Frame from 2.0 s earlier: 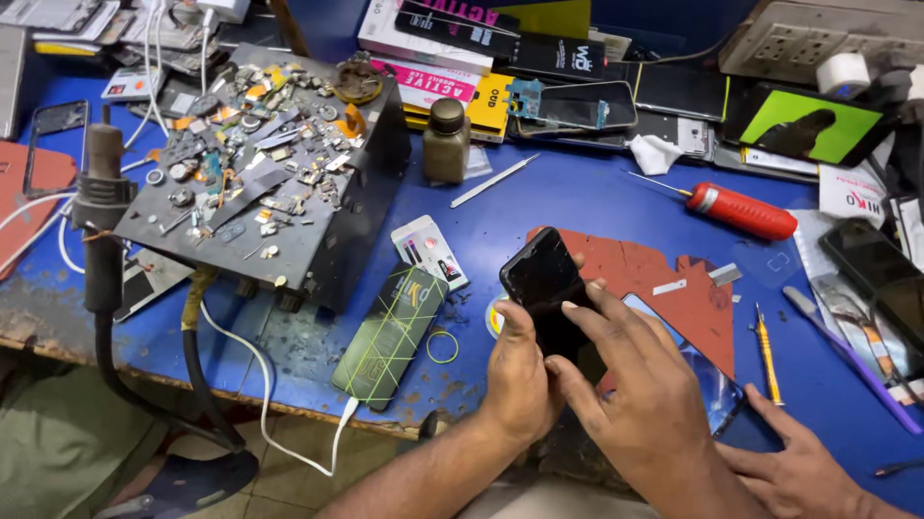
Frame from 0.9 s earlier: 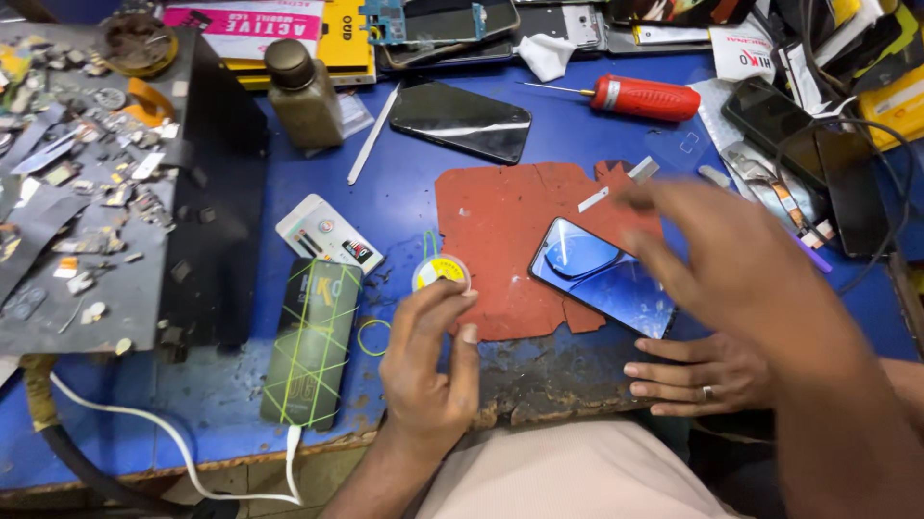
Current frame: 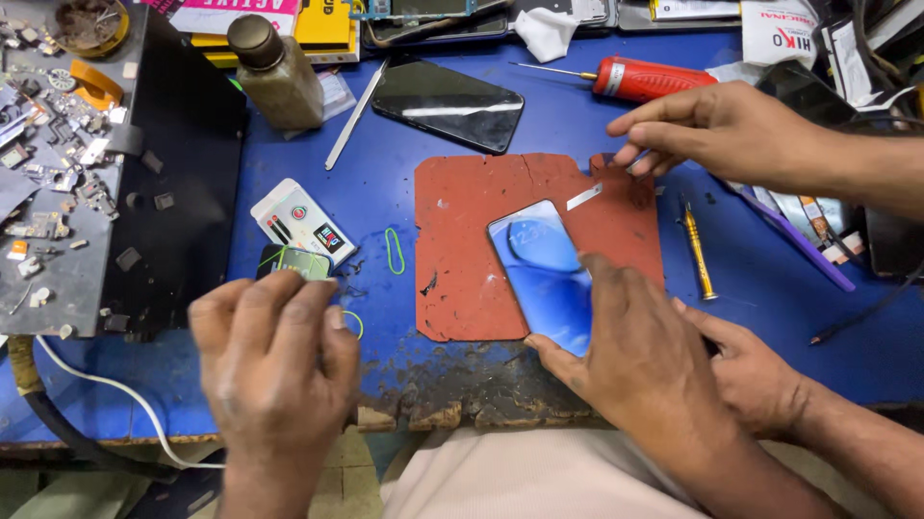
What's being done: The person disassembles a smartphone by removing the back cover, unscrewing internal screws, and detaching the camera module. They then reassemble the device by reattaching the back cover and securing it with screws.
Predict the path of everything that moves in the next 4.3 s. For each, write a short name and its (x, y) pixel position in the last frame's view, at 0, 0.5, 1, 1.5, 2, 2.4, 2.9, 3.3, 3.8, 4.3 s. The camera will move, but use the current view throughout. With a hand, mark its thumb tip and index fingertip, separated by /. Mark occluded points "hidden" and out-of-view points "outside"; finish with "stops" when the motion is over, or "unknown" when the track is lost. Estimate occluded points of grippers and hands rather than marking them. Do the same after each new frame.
left hand: (328, 304)/(323, 276) (237, 324)/(235, 304) (272, 334)/(259, 320) (267, 337)/(253, 331) (280, 345)/(265, 331) (281, 354)/(267, 337) (290, 352)/(272, 335) (299, 349)/(282, 332) (298, 348)/(282, 334) (311, 348)/(296, 333)
right hand: (540, 342)/(589, 255) (609, 288)/(603, 272) (614, 285)/(622, 275) (624, 344)/(540, 414) (605, 353)/(539, 380) (599, 354)/(536, 393) (606, 359)/(533, 405) stops

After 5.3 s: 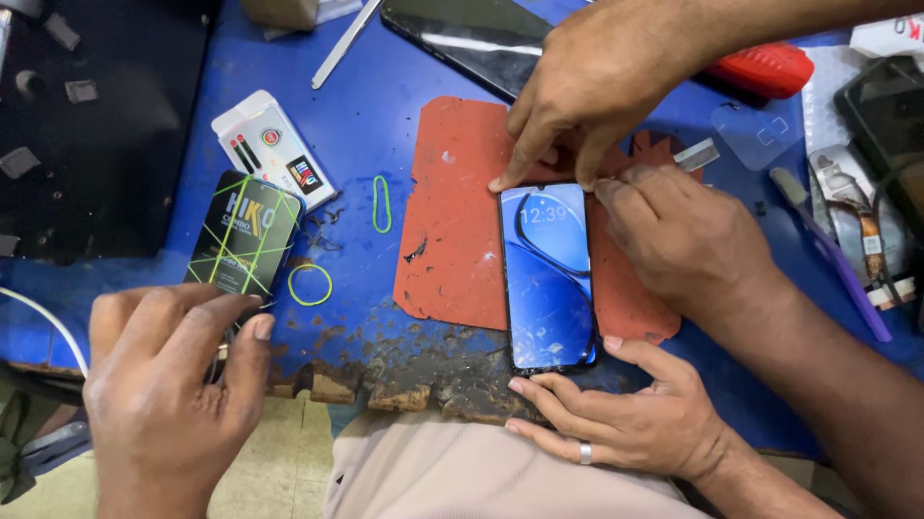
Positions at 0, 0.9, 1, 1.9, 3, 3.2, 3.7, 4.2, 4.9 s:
left hand: (259, 316)/(243, 300) (259, 323)/(247, 304) (260, 323)/(248, 304) (288, 321)/(273, 300) (286, 326)/(271, 305) (295, 328)/(283, 305) (428, 309)/(428, 261) (450, 306)/(454, 240) (440, 327)/(445, 256)
right hand: (602, 353)/(526, 392) (607, 349)/(527, 391) (603, 353)/(526, 391) (611, 351)/(533, 386) (608, 351)/(540, 378) (611, 347)/(544, 378) (610, 351)/(526, 398) (627, 358)/(548, 395) (616, 369)/(526, 416)

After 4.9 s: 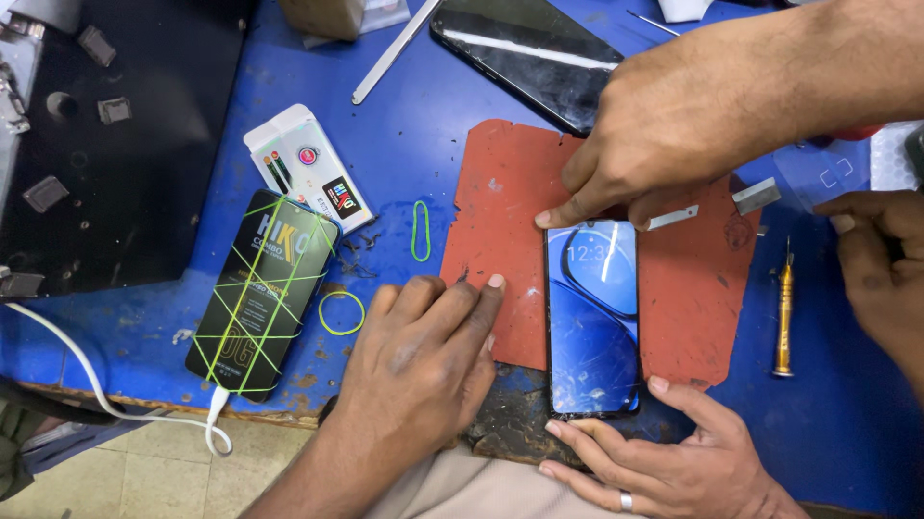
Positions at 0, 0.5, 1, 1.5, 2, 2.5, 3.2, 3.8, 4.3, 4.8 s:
left hand: (483, 351)/(493, 280) (469, 374)/(482, 303) (448, 414)/(456, 349) (429, 468)/(440, 396) (426, 497)/(435, 440) (395, 470)/(407, 417) (401, 457)/(414, 400) (420, 417)/(436, 362) (431, 368)/(443, 319) (446, 338)/(458, 289)
right hand: (647, 392)/(557, 438) (651, 388)/(564, 436) (655, 383)/(570, 427) (633, 383)/(575, 404) (632, 370)/(588, 372) (641, 360)/(581, 386) (640, 363)/(583, 385) (641, 365)/(576, 393) (639, 368)/(569, 398) (631, 376)/(564, 405)

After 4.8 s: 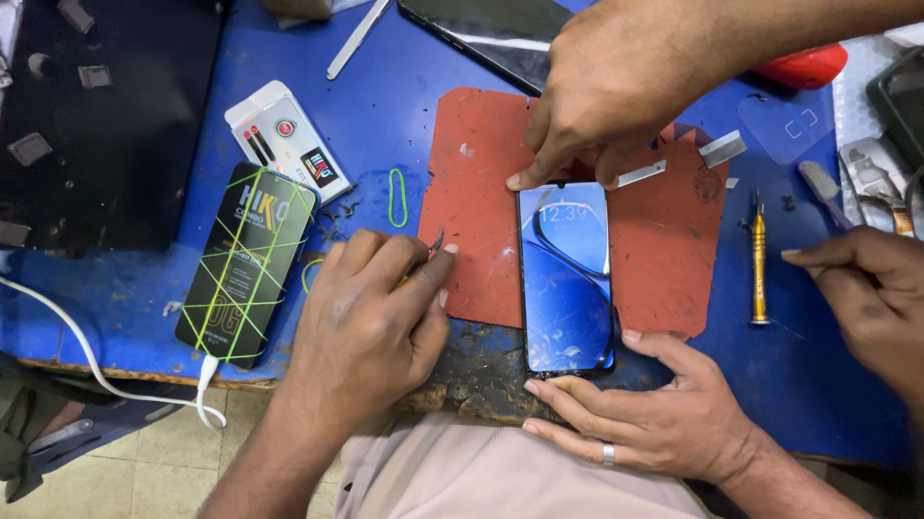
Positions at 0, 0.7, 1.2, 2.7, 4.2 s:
small yellow and white wire spool: hidden (422, 259) (427, 259) (455, 298) (418, 274)
left hand: (438, 302)/(448, 254) (455, 282)/(468, 235) (451, 284)/(475, 233) (501, 334)/(506, 264) (455, 299)/(464, 246)
right hand: (627, 347)/(560, 375) (632, 343)/(554, 380) (633, 339)/(563, 369) (634, 364)/(563, 379) (607, 391)/(534, 421)

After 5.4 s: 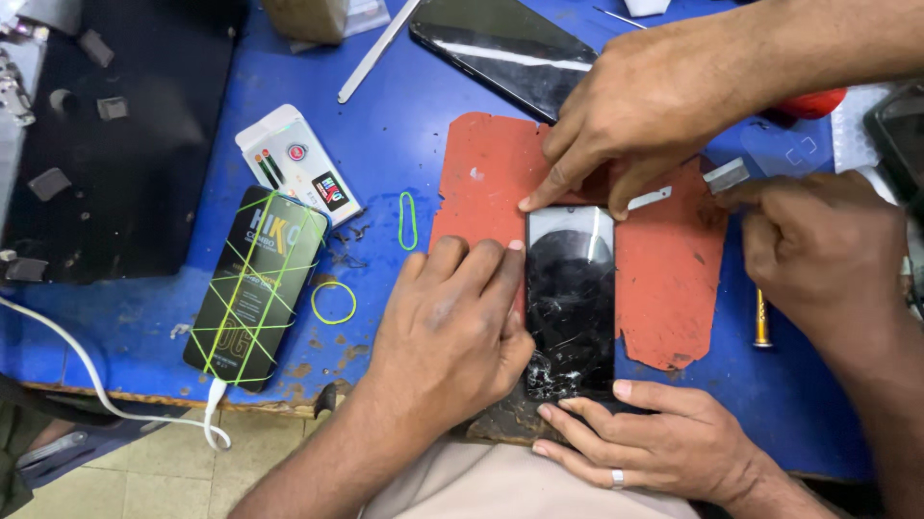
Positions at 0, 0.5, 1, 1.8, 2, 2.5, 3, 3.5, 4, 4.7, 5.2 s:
small yellow and white wire spool: hidden (484, 349) (464, 393) (441, 478) hidden hidden hidden hidden hidden (463, 234) (424, 237)
left hand: (514, 327)/(515, 249) (481, 359)/(490, 282) (463, 405)/(474, 321) (440, 482)/(458, 403) (403, 404)/(400, 352) (388, 152)/(380, 158) (377, 164)/(371, 168) (430, 236)/(435, 220) (478, 266)/(496, 224) (473, 277)/(490, 221) (441, 278)/(453, 226)
right hand: (621, 400)/(540, 429) (613, 407)/(538, 427) (612, 402)/(541, 424) (606, 404)/(540, 419) (607, 403)/(538, 420) (609, 393)/(538, 412) (615, 382)/(542, 408) (611, 412)/(539, 429) (615, 408)/(541, 428) stops

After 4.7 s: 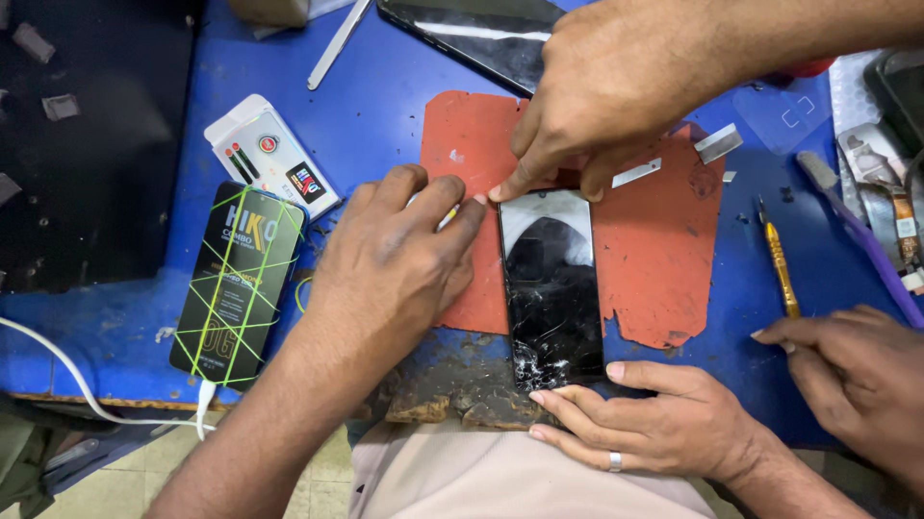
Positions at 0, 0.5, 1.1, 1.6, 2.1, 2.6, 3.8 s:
smartphone with cracked screen: (550, 290) (550, 290) (550, 290) (550, 290) (550, 290) (550, 290) (508, 231)
small yellow and white wire spool: (448, 216) (407, 221) (364, 258) (344, 285) (361, 295) hidden (408, 252)
left hand: (461, 260)/(474, 201) (428, 263)/(436, 208) (393, 292)/(392, 233) (376, 316)/(371, 260) (405, 309)/(396, 259) (431, 264)/(402, 221) (409, 260)/(404, 211)
right hand: (615, 384)/(537, 412) (618, 382)/(539, 413) (618, 386)/(539, 415) (618, 384)/(540, 413) (620, 363)/(547, 387) (602, 259)/(603, 201) (544, 280)/(555, 124)

